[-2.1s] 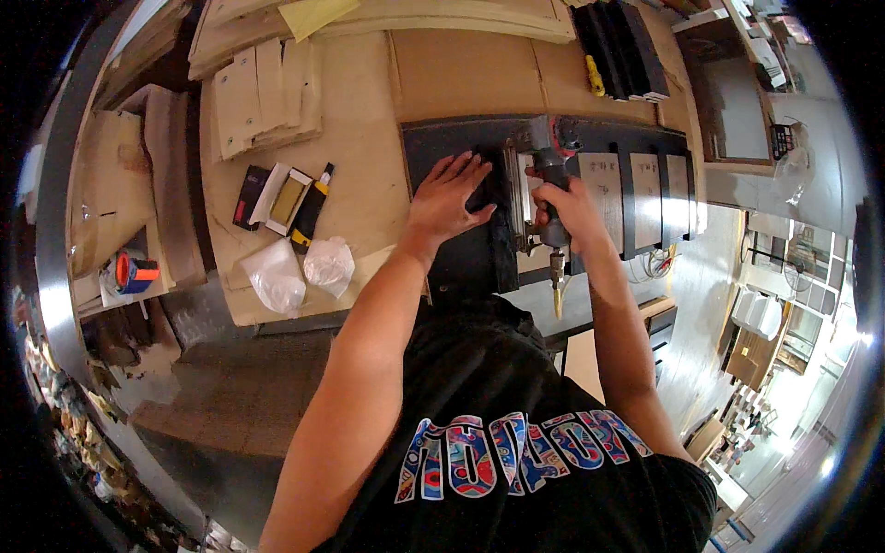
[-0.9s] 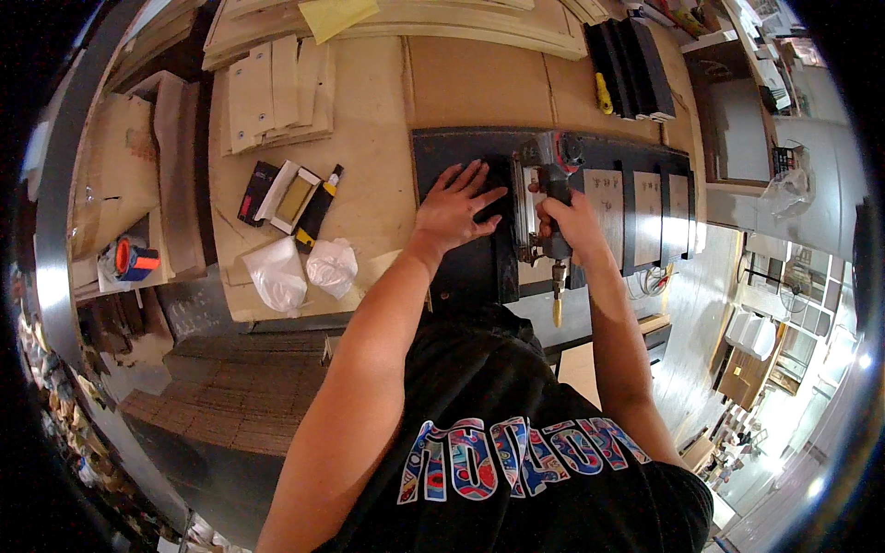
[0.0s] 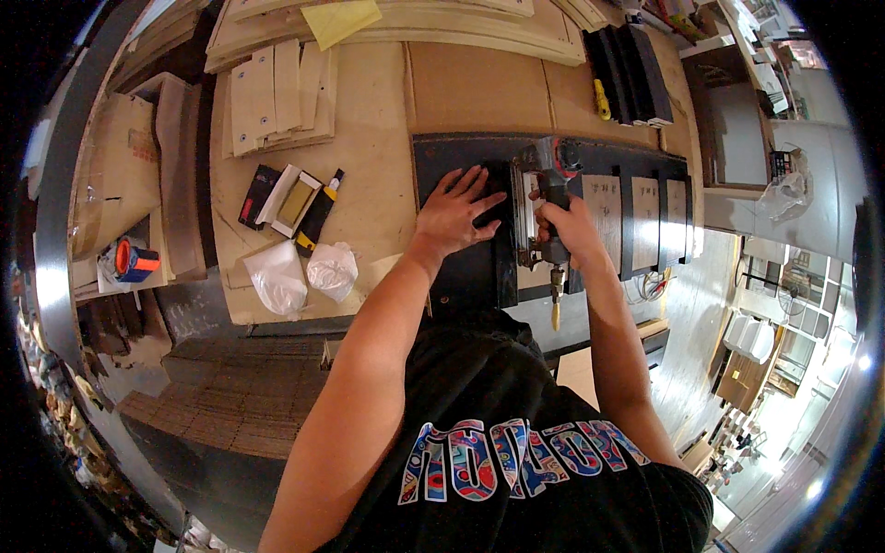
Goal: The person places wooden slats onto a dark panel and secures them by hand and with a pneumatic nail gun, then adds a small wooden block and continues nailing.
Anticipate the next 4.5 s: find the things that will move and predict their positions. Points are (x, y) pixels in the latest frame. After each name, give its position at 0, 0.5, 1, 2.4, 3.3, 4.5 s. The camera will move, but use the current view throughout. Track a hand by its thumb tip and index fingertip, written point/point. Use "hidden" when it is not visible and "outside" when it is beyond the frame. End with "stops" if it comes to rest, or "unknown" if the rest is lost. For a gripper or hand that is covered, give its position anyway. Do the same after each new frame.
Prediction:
pneumatic nail gun: (546, 203) (537, 202) (534, 199) (690, 122) (679, 112) (679, 112)
brown spacer board with writing: (603, 217) (603, 217) (603, 217) (603, 217) (603, 217) (589, 261)
right hand: (542, 209)/(533, 200) (531, 210)/(527, 207) (527, 210)/(521, 202) (680, 140)/(687, 120) (632, 157)/(637, 138) (587, 290)/(580, 285)

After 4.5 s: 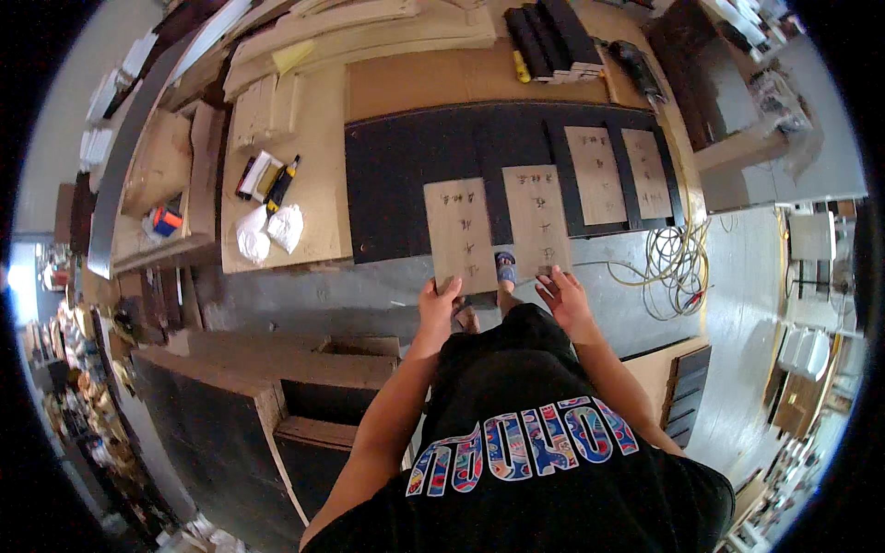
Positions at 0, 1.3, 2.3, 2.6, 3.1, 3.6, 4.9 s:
brown spacer board with writing: (459, 235) (465, 176) hidden hidden hidden hidden hidden
brown spacer board with writing: (535, 221) (538, 164) (423, 71) stops
brown spacer board with writing: (595, 176) (595, 176) (595, 176) (594, 174) (600, 208) (575, 205) (639, 200)
brown spacer board with writing: (646, 174) (646, 174) (646, 174) (643, 163) (637, 189) (642, 215) (671, 193)
left hand: (460, 278)/(455, 274) (462, 221)/(459, 213) (495, 103)/(498, 119) (561, 167)/(547, 137) (586, 203)/(575, 156) (552, 246)/(543, 250) (585, 225)/(581, 226)
right hand: (557, 267)/(555, 266) (579, 217)/(575, 210) (628, 208)/(623, 218) (630, 201)/(635, 194) (624, 174)/(623, 142) (640, 239)/(662, 229) (664, 200)/(655, 200)

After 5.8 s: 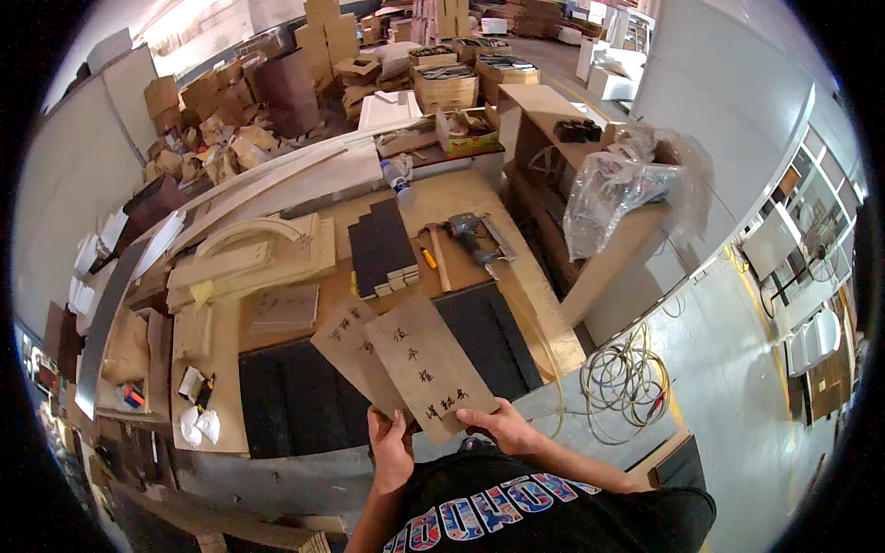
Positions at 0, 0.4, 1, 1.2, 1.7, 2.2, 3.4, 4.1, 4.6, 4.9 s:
brown spacer board with writing: (359, 353) (316, 358) hidden hidden hidden hidden hidden hidden hidden hidden
brown spacer board with writing: (430, 368) (359, 365) (308, 375) (330, 362) (330, 381) (304, 327) hidden hidden hidden hidden
large dark slatted panel: (339, 394) (339, 394) (339, 394) (339, 394) (339, 394) (339, 394) (384, 372) (386, 393) (394, 396) (394, 402)
left hand: (400, 410)/(394, 396) (362, 416)/(361, 404) (271, 375)/(267, 378) (302, 384)/(293, 368) (319, 391)/(323, 386) (304, 331)/(301, 332) (351, 411)/(323, 391) (341, 440)/(313, 417) (339, 433)/(313, 411) (332, 436)/(309, 412)
right hand: (461, 412)/(456, 406) (393, 401)/(395, 389) (362, 366)/(368, 365) (383, 342)/(392, 342) (378, 375)/(387, 366) (389, 396)/(389, 388) (522, 362)/(540, 348) (520, 406)/(539, 397) (524, 406)/(540, 397) (519, 418)/(534, 399)

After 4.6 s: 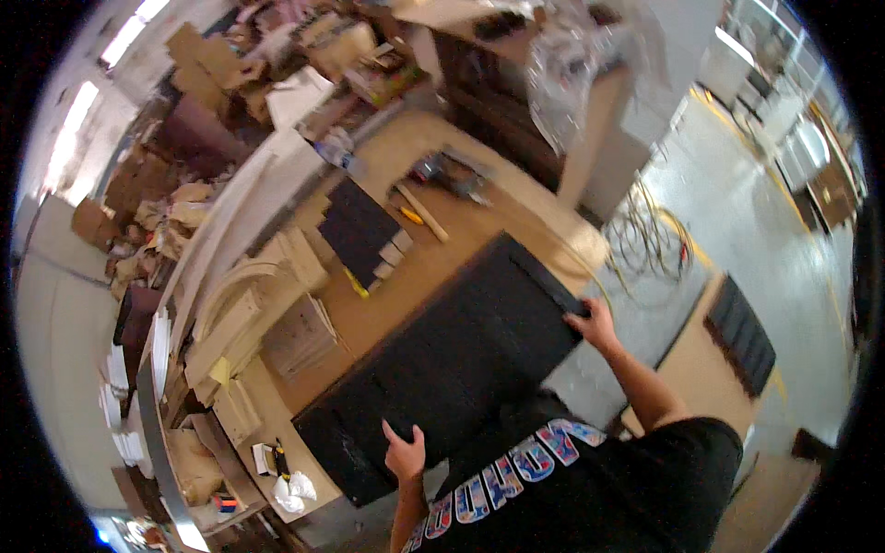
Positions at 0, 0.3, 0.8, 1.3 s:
large dark slatted panel: (445, 366) (458, 367) (469, 359) (515, 339)
left hand: (416, 428)/(382, 421) (412, 434)/(379, 425) (403, 433)/(369, 425) (473, 279)/(451, 260)
right hand: (568, 318)/(579, 302) (569, 331)/(574, 306) (566, 336)/(568, 305) (566, 339)/(569, 311)

